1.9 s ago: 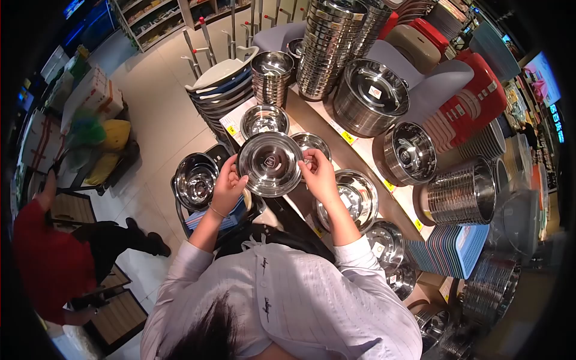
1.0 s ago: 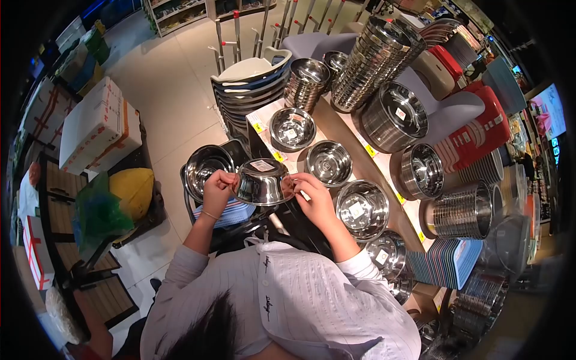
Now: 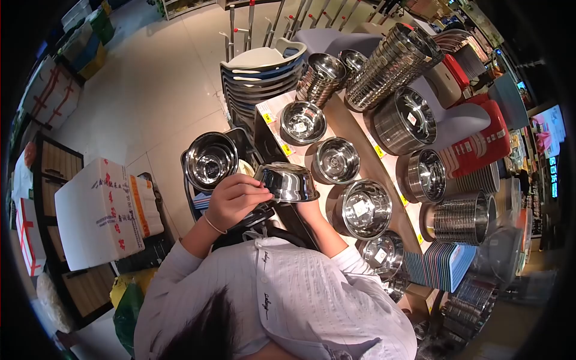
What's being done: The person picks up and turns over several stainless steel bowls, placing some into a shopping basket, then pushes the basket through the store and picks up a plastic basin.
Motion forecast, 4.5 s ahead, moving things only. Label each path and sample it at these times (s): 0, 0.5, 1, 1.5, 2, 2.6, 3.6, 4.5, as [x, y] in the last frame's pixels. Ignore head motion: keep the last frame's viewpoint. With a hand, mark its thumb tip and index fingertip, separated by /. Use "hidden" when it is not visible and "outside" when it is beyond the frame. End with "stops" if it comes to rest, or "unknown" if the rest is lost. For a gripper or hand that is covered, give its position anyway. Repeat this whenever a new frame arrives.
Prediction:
small stainless steel bowl: [286, 183] [267, 172] [257, 179] [251, 185] [267, 174] [244, 185] [204, 167] [206, 165]
left hand: [263, 197]/[270, 196] [243, 180]/[241, 164] [235, 173]/[242, 157] [237, 172]/[241, 161] [244, 191]/[246, 173] [231, 188]/[227, 183] [199, 184]/[196, 181] [201, 179]/[204, 182]
right hand: [290, 188]/[294, 177] [285, 183]/[288, 171] [270, 198]/[263, 201] [252, 213]/[248, 224] [280, 180]/[281, 176] [270, 192]/[270, 187] [215, 162]/[215, 153] [215, 171]/[218, 166]

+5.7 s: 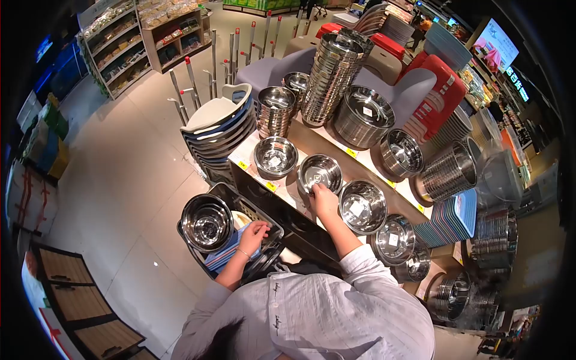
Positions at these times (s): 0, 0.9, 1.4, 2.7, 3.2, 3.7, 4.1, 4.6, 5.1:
small stainless steel bowl: [320, 175] [259, 201] [237, 223] [248, 237] [258, 231] [245, 230] [244, 230] [239, 237] [239, 235]
left hand: [265, 226]/[267, 224] [247, 226]/[233, 207] [218, 241]/[213, 228] [247, 260]/[242, 253] [260, 269]/[257, 264] [234, 257]/[235, 252] [229, 253]/[231, 248] [220, 253]/[218, 240] [227, 257]/[213, 240]
right hand: [311, 196]/[315, 192] [282, 220]/[287, 219] [263, 229]/[263, 229] [263, 240]/[260, 237] [264, 227]/[257, 220] [267, 215]/[262, 211] [268, 219]/[262, 218] [268, 230]/[263, 229] [270, 226]/[259, 222]

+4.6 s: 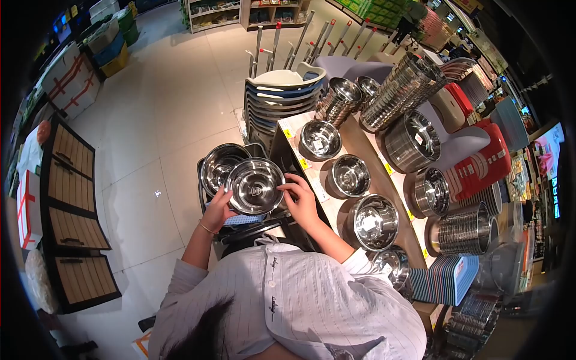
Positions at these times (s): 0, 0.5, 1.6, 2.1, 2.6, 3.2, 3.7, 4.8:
small stainless steel bowl: [256, 186] [256, 184] [222, 175] stops
left hand: [231, 191]/[235, 181] [236, 197]/[230, 177] [212, 188]/[208, 185] [213, 187]/[211, 184] [217, 186]/[213, 181] [314, 177]/[315, 171] [341, 187]/[331, 174] [338, 183]/[327, 178]
right hand: [286, 191]/[282, 187] [289, 191]/[282, 182] [235, 177]/[239, 168] [233, 179]/[237, 170] [233, 181]/[237, 179] [355, 178]/[367, 172] [365, 188]/[372, 185] [371, 187]/[376, 183]

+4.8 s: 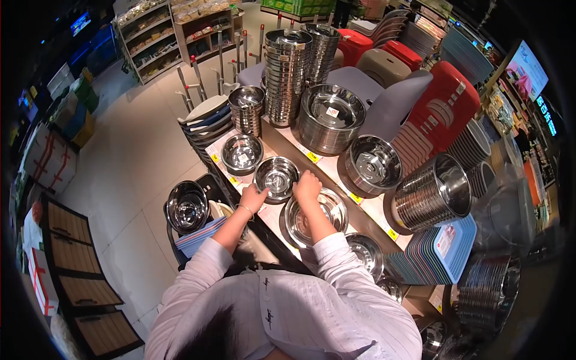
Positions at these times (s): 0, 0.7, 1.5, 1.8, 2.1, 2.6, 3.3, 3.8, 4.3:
small stainless steel bowl: [276, 178] [276, 175] [241, 200] [235, 207] [225, 212] [205, 224] [202, 219] [203, 216] [211, 212]
left hand: [266, 190]/[256, 188] [263, 188]/[256, 185] [223, 228]/[214, 210] [213, 232]/[208, 216] [202, 227]/[198, 210] [183, 223]/[182, 206] [175, 225]/[182, 220] [186, 226]/[181, 212] [200, 238]/[199, 233]
right hand: [300, 183]/[305, 177] [293, 175]/[300, 168] [264, 194]/[265, 186] [258, 201]/[259, 194] [247, 214]/[246, 210] [217, 241]/[219, 244] [220, 220]/[215, 226] [222, 226]/[216, 232] [223, 227]/[221, 218]

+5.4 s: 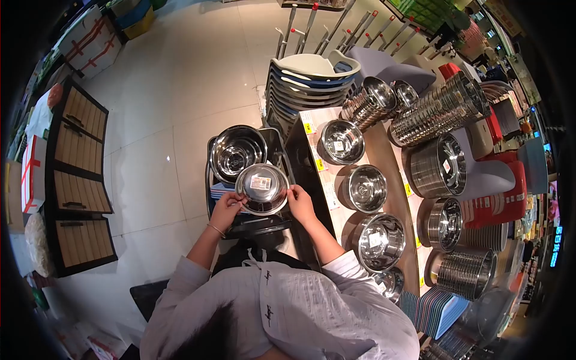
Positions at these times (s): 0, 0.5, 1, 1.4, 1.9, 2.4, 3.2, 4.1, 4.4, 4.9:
small stainless steel bowl: [262, 189] [228, 159] [231, 158] [233, 158] stops
small stainless steel bowl: [365, 188] [365, 188] [365, 188] [365, 188] [365, 188] [367, 188] [366, 183] [344, 202] [334, 212] [332, 219]
left hand: [241, 202]/[240, 198] [209, 166]/[216, 173] [220, 161]/[221, 164] [225, 168]/[220, 170] [225, 174]/[224, 173] [312, 184]/[315, 177] [350, 203]/[353, 202] [327, 231]/[330, 229] [317, 236]/[320, 234] [322, 242]/[323, 237]
right hand: [289, 190]/[291, 185] [247, 164]/[248, 162] [245, 157]/[247, 156] [238, 165]/[249, 155] [249, 165]/[254, 166] [357, 202]/[367, 196] [362, 212]/[361, 211] [371, 237]/[376, 224] [367, 232]/[369, 221] [362, 221]/[359, 214]

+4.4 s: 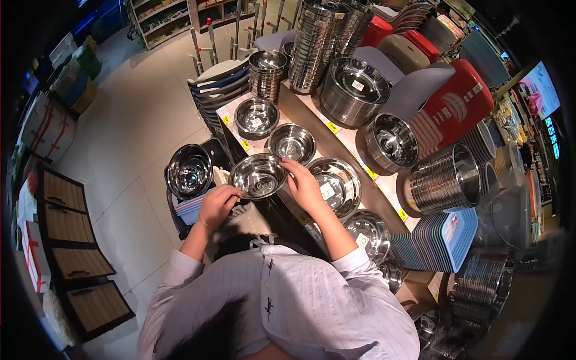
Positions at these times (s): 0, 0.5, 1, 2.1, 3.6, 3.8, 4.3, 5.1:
small stainless steel bowl: [259, 175] [265, 184] [258, 185] [260, 185] [244, 200] stops
left hand: [237, 196]/[238, 194] [242, 200]/[244, 197] [226, 186]/[233, 187] [231, 186]/[238, 186] [250, 167]/[252, 167] [252, 168]/[253, 167] stops
right hand: [289, 177]/[284, 165] [286, 171]/[282, 166] [284, 178]/[282, 171] [289, 179]/[287, 169] [249, 231]/[245, 226] stops

